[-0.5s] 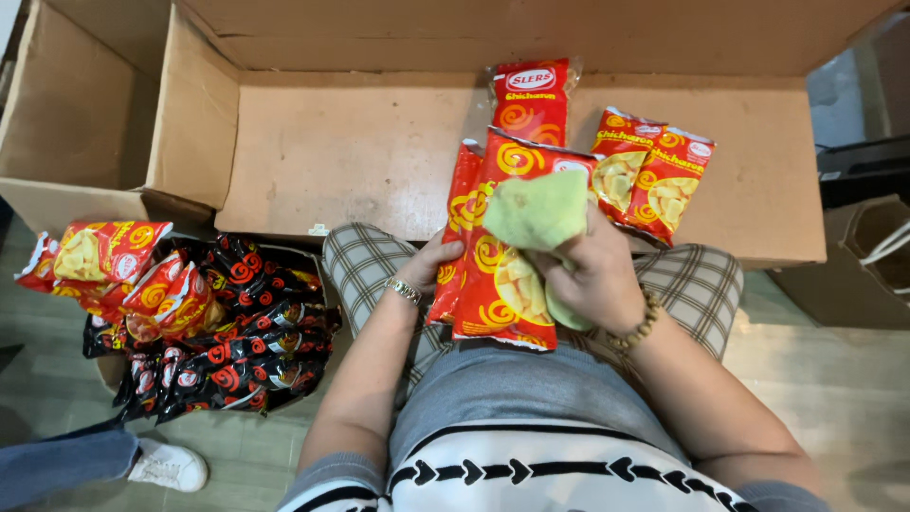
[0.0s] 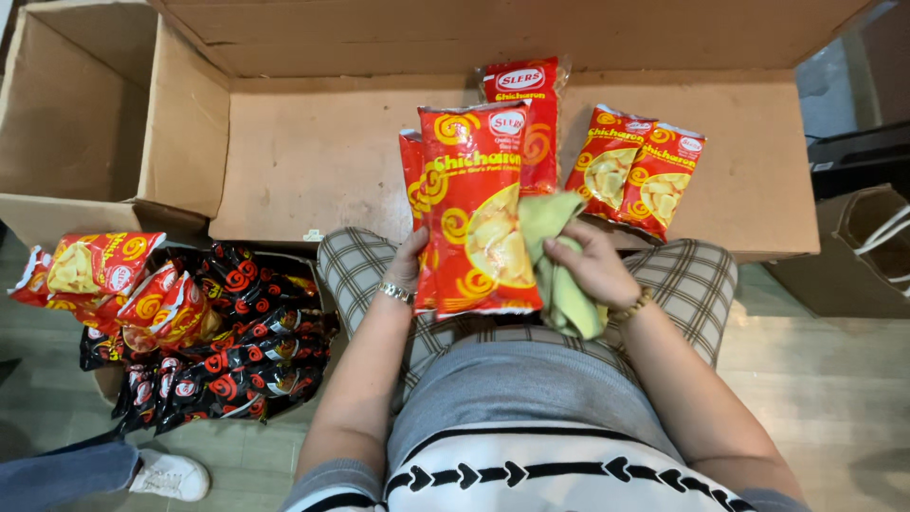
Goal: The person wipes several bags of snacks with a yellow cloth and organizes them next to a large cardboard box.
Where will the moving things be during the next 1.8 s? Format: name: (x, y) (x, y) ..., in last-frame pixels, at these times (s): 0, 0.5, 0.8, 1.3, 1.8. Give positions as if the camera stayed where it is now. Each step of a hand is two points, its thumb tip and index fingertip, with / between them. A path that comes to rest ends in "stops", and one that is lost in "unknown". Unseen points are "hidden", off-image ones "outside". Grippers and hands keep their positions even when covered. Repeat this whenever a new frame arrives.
bunch of red chicharon snack bags: (473, 210) (510, 189) (556, 156) (599, 126) (597, 141)
yellow-green cloth: (560, 267) (573, 291) (587, 280) (588, 258) (623, 235)
left hand: (439, 237)/(456, 214) (482, 211)/(486, 191) (523, 185)/(506, 164) (587, 193)/(560, 159) (356, 256)/(350, 241)
right hand: (539, 255)/(536, 249) (535, 273)/(546, 249) (596, 228)/(602, 228) (625, 172)/(632, 177) (669, 188)/(660, 174)

